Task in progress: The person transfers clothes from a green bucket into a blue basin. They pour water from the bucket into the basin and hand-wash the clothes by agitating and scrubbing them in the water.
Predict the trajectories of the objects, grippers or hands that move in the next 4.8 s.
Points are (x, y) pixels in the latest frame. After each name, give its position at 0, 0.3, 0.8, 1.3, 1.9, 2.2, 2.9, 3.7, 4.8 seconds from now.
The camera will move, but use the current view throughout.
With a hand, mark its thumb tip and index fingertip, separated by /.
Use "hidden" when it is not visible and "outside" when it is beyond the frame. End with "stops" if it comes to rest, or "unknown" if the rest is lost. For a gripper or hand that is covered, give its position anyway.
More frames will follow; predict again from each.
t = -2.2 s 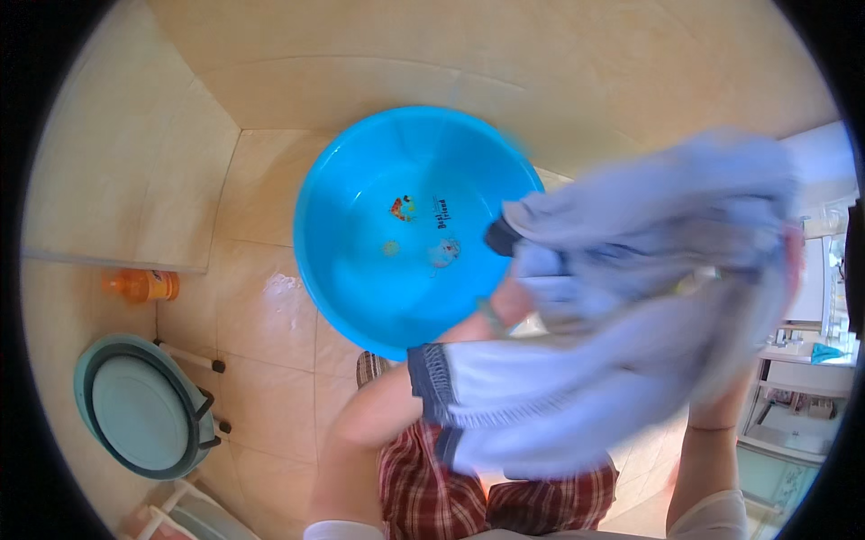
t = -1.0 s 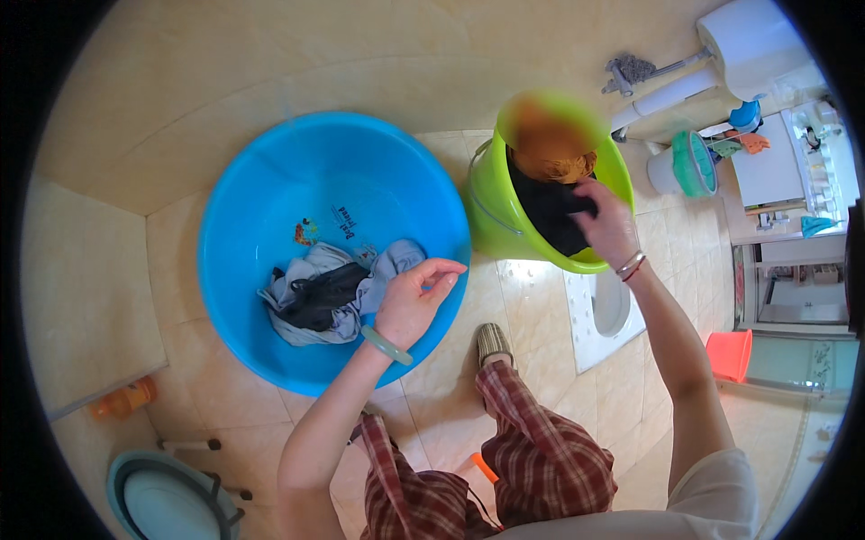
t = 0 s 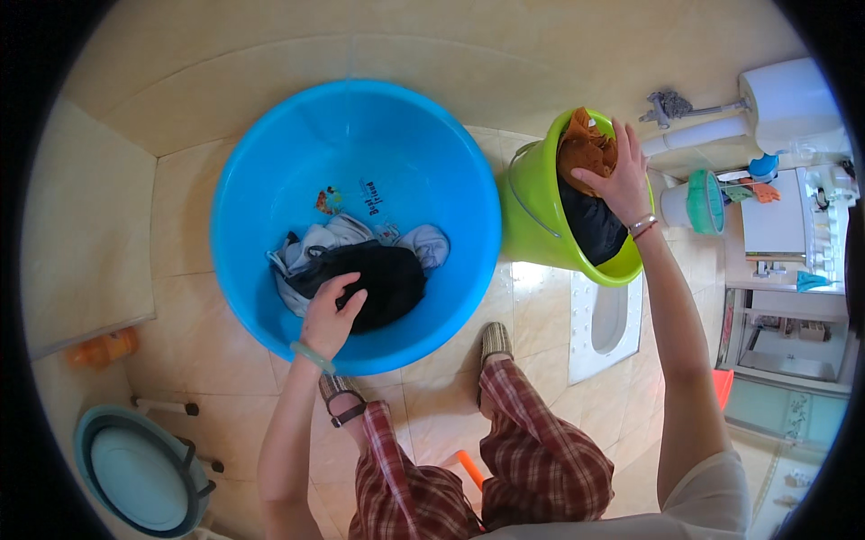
small black garment: (376, 281) (381, 268) (338, 194) stops
rust-brown garment: (584, 151) (636, 158) (510, 167) (386, 249) (395, 241) (403, 235) (389, 236) (365, 233) (365, 233)
black garment with white logo: (592, 224) (592, 224) (592, 224) (592, 224) (592, 224) (592, 224) (592, 224) (579, 213) (636, 152)
orange stool: (470, 470) (470, 470) (470, 470) (470, 470) (478, 486) (476, 476) (443, 476) stops
left hand: (364, 296)/(355, 276) (402, 310)/(404, 268) (363, 263)/(361, 261) (331, 251)/(328, 228) (397, 283)/(408, 248) (387, 271)/(404, 248) (353, 228)/(361, 199) (401, 226)/(419, 208) (548, 165)/(559, 126)
right hand: (582, 165)/(611, 127) (654, 159)/(652, 157) (670, 141)/(629, 135) (444, 303)/(446, 300) (435, 493)/(436, 495) (443, 495)/(443, 499) (398, 206)/(389, 197) (570, 188)/(566, 191) (747, 143)/(743, 136)

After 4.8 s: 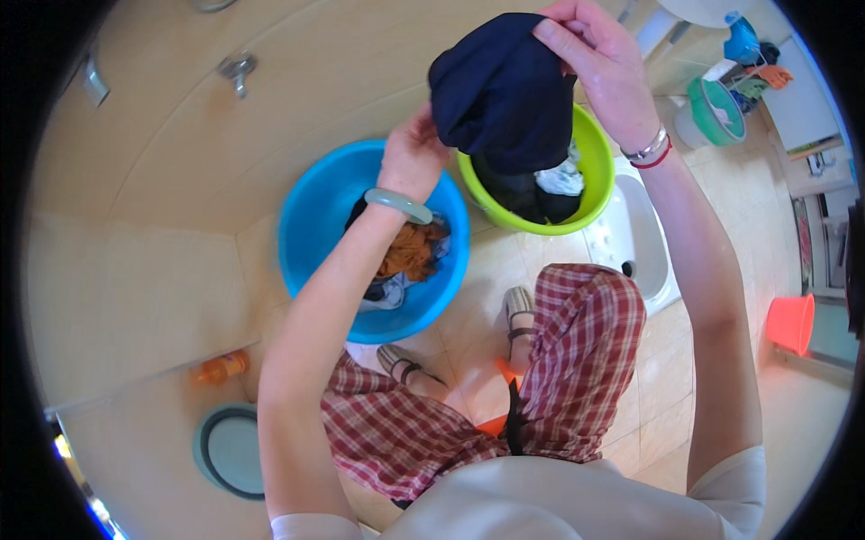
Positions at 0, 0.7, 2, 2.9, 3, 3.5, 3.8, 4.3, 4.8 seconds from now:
black garment with white logo: (504, 92) (325, 243) stops
navy garment with white frill: (511, 189) (511, 189) (519, 106) (390, 274) (412, 300) stops
blue-and-white patterned garment: (561, 177) (561, 177) (561, 177) (561, 177) (561, 177) (547, 151) (551, 154) (557, 152) (579, 128)
left hand: (455, 136)/(455, 105) (277, 239)/(280, 222) (470, 158)/(463, 127) (334, 297)/(328, 296) (348, 294)/(347, 281) (490, 208)/(491, 202) (531, 197)/(531, 191) (513, 203)/(514, 198) (495, 146)/(504, 143)
right hand: (540, 26)/(542, 22) (333, 225)/(332, 226) (565, 20)/(554, 15) (420, 257)/(428, 254) (424, 250)/(428, 251) (555, 166)/(559, 166) (562, 171)/(569, 168) (566, 182)/(576, 170) (666, 63)/(636, 51)

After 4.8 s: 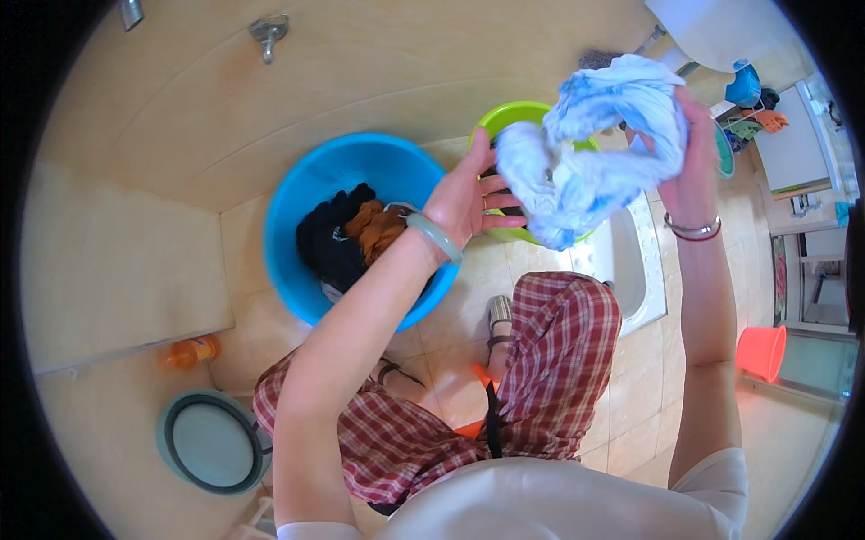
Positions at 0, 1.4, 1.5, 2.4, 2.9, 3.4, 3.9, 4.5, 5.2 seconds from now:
blue-and-white patterned garment: (595, 151) (404, 262) stops
dark brown garment with white label: (516, 223) (515, 175) (512, 179) (528, 168) (430, 169) (298, 252) (339, 275) stops
black garment: hidden hidden hidden (550, 202) (550, 202) (550, 202) (550, 202) (546, 201) (507, 113)
left hand: (514, 156)/(518, 155) (462, 214)/(463, 214) (479, 214)/(479, 214) (450, 199)/(446, 188) (350, 208)/(349, 196) (253, 220)/(249, 221) (366, 225)/(367, 214) (458, 227)/(462, 225) (468, 185)/(461, 164)
right hand: (680, 106)/(654, 91) (521, 187)/(528, 177) (527, 196)/(534, 183) (545, 135)/(543, 128) (500, 130)/(497, 123) (326, 234)/(327, 230) (456, 186)/(453, 182) (567, 191)/(574, 183) (626, 73)/(595, 46)

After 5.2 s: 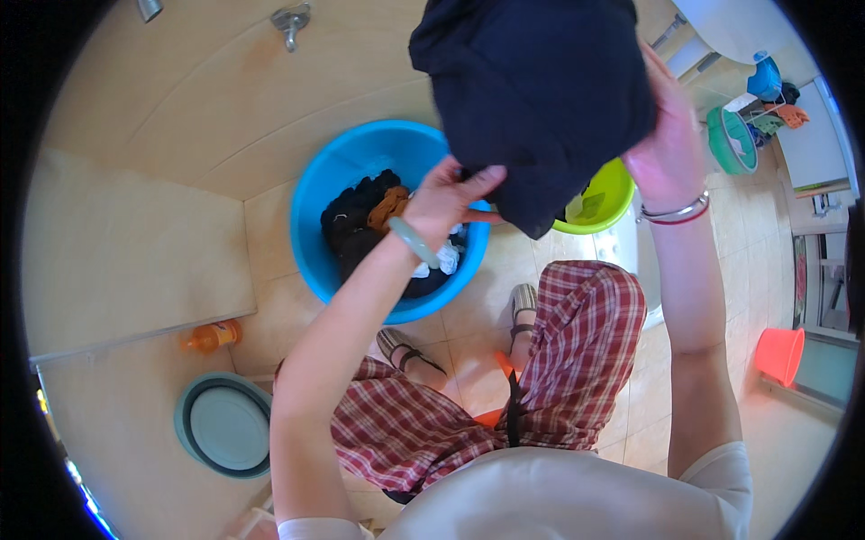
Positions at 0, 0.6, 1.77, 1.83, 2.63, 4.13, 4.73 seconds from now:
black garment: (538, 94) (424, 167) (437, 178) stops
large black garment: (538, 148) (538, 148) (543, 157) (552, 149) (423, 175) stops
black garment with thin strap: hidden hidden hidden hidden hidden (541, 147) (489, 169)
left hand: (499, 167)/(491, 147) (388, 159)/(387, 142) (473, 194)/(471, 177) (482, 193)/(473, 170) (336, 168)/(343, 173) (457, 190)/(463, 189) (461, 152)/(455, 123)
right hand: (654, 56)/(623, 29) (463, 181)/(463, 181) (576, 141)/(580, 142) (594, 123)/(597, 125) (477, 103)/(483, 110) (563, 130)/(569, 140) (522, 138)/(526, 138)

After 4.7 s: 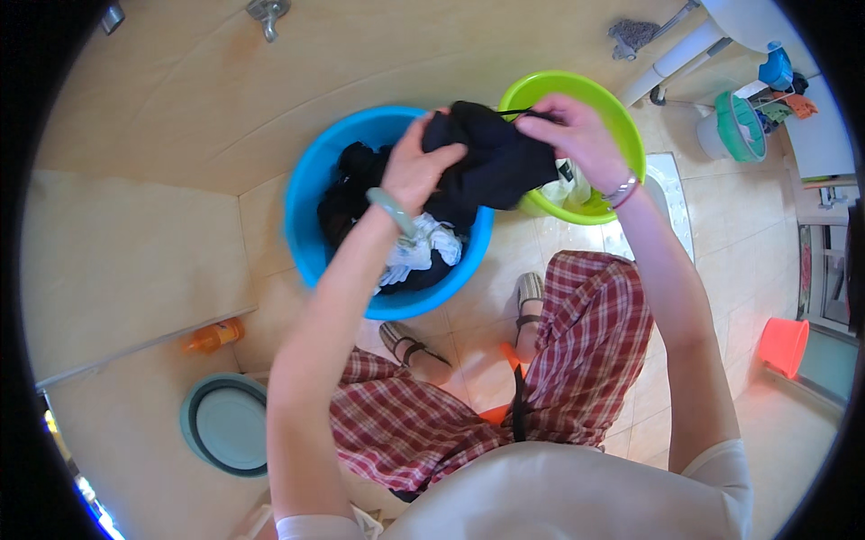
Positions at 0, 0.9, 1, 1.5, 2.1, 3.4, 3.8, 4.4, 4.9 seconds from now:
black garment with thin strap: (489, 159) (341, 203) stops
white garment: (568, 186) (568, 186) (568, 186) (572, 163) (629, 94) (312, 220) (369, 234) (328, 239) (389, 227)
left hand: (458, 143)/(450, 110) (486, 164)/(481, 151) (527, 165)/(522, 152) (527, 179)/(522, 169) (519, 132)/(516, 150) (245, 181)/(256, 184) (324, 212)/(326, 215) (352, 213)/(349, 211) (411, 289)/(409, 239)
right hand: (524, 126)/(528, 126) (509, 143)/(501, 150) (553, 155)/(549, 152) (556, 191)/(559, 184) (646, 88)/(638, 91) (425, 131)/(428, 141) (526, 169)/(510, 154) (443, 190)/(418, 167) (435, 272)/(426, 223)

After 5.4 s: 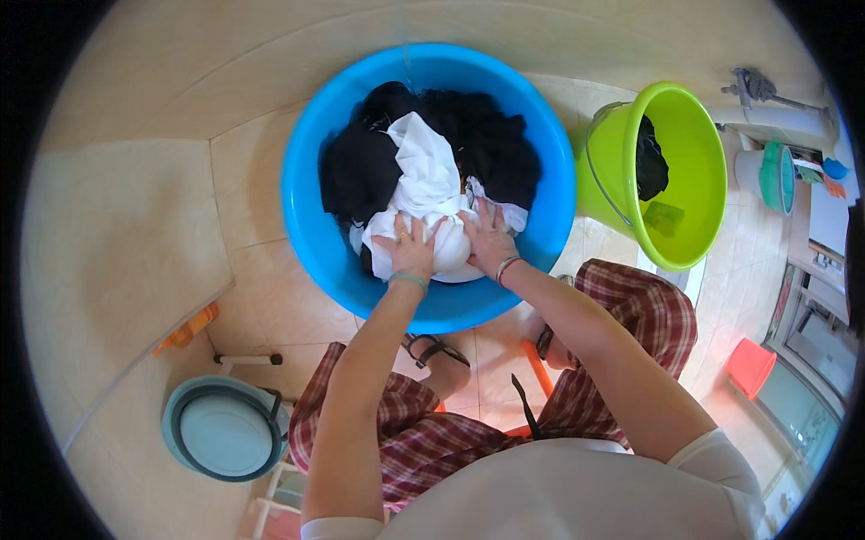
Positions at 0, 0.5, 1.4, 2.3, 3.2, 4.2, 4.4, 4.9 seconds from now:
white garment: (430, 209) (435, 215) (446, 228) (450, 239) (484, 284) stops
navy garment with blue piping: (650, 158) (650, 158) (650, 158) (650, 158) (639, 153) (757, 185) (737, 175) (508, 225)
left hand: (427, 258)/(440, 219) (456, 291)/(452, 247) (451, 325)/(457, 279) (428, 276)/(442, 243) (654, 169)/(636, 141) (677, 171)/(667, 143) (617, 118)/(615, 100) (337, 217)/(391, 139)
right hand: (466, 256)/(456, 213) (473, 265)/(459, 225) (472, 274)/(469, 244) (461, 255)/(462, 222) (620, 164)/(631, 125) (819, 204)/(813, 174) (794, 211)/(788, 178) (582, 205)/(571, 190)

